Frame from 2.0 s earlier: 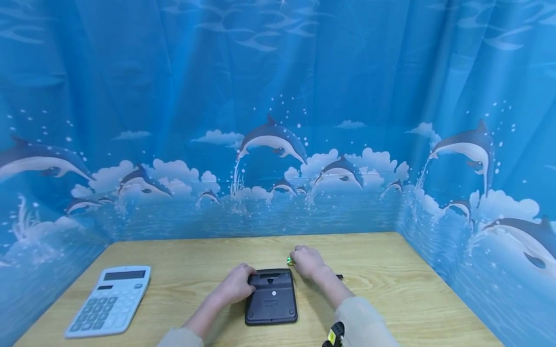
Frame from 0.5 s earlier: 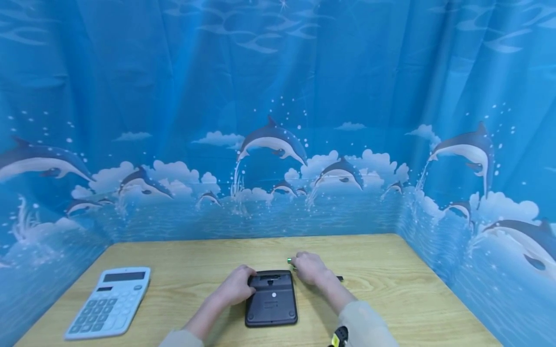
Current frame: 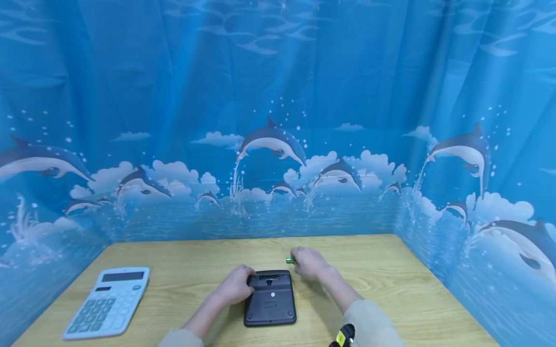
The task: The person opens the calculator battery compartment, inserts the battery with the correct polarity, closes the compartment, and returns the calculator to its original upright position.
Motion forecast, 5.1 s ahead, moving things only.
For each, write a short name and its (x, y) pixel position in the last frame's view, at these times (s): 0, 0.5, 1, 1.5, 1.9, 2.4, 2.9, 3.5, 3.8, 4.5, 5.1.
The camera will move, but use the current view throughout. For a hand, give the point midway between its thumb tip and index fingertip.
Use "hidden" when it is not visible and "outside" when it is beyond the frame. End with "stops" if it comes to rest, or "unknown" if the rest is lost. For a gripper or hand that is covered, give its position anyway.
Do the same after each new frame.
green battery: (294, 261) (286, 257) (276, 259) (269, 266) (269, 267) (264, 271) (261, 274) hidden hidden hidden hidden
right hand: (294, 266) (285, 261) (273, 262) (267, 267) (267, 269) (263, 272) (259, 276) stops

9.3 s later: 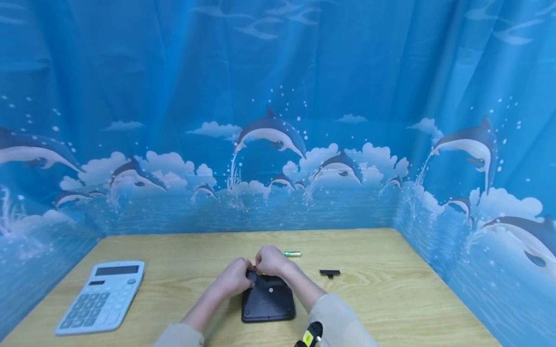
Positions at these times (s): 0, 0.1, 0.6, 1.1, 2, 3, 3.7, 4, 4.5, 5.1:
right hand: (259, 273) (259, 273) (257, 274) (257, 273) (257, 273) (258, 274) (266, 269) (277, 265) (301, 264) (328, 275)

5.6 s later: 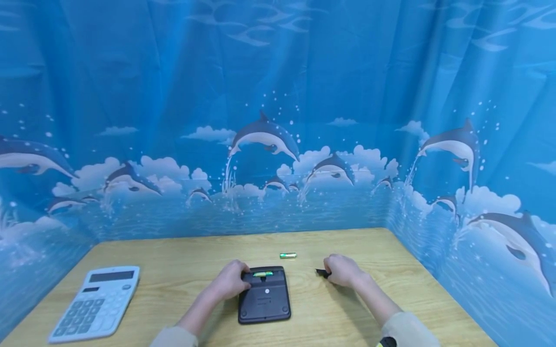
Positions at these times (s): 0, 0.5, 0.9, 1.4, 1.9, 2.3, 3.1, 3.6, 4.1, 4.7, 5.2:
black battery cover: (323, 273) (320, 273) (318, 272) (317, 271) (306, 268) (297, 265) (273, 264) (261, 270) (257, 271) stops
right hand: (330, 277) (326, 278) (323, 277) (323, 275) (311, 271) (303, 269) (278, 266) (267, 271) (263, 272) stops

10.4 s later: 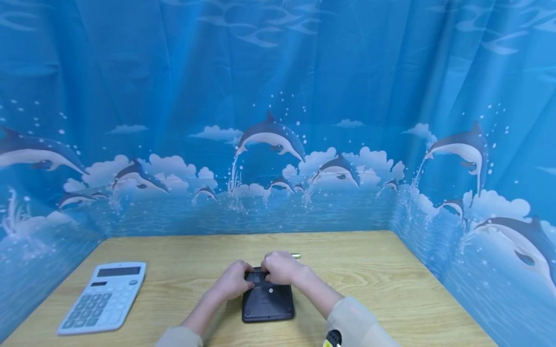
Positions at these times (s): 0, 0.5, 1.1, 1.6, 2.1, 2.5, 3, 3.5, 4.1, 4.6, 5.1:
black calculator: (268, 294) (268, 294) (268, 294) (268, 294) (268, 294) (268, 294) (267, 294) (267, 293) (267, 285) (268, 274) (267, 268)
black battery cover: (261, 274) (261, 274) (262, 274) (261, 274) (263, 274) (263, 274) (266, 274) (266, 273) (265, 266) (265, 259) (263, 256)
left hand: (253, 280) (253, 280) (252, 279) (253, 279) (250, 272) (245, 277) (245, 281) (244, 280) (247, 277) (246, 269) (247, 266)
right hand: (266, 278) (266, 277) (266, 278) (263, 278) (264, 279) (264, 296) (269, 306) (274, 310) (272, 298) (275, 283) (273, 274)

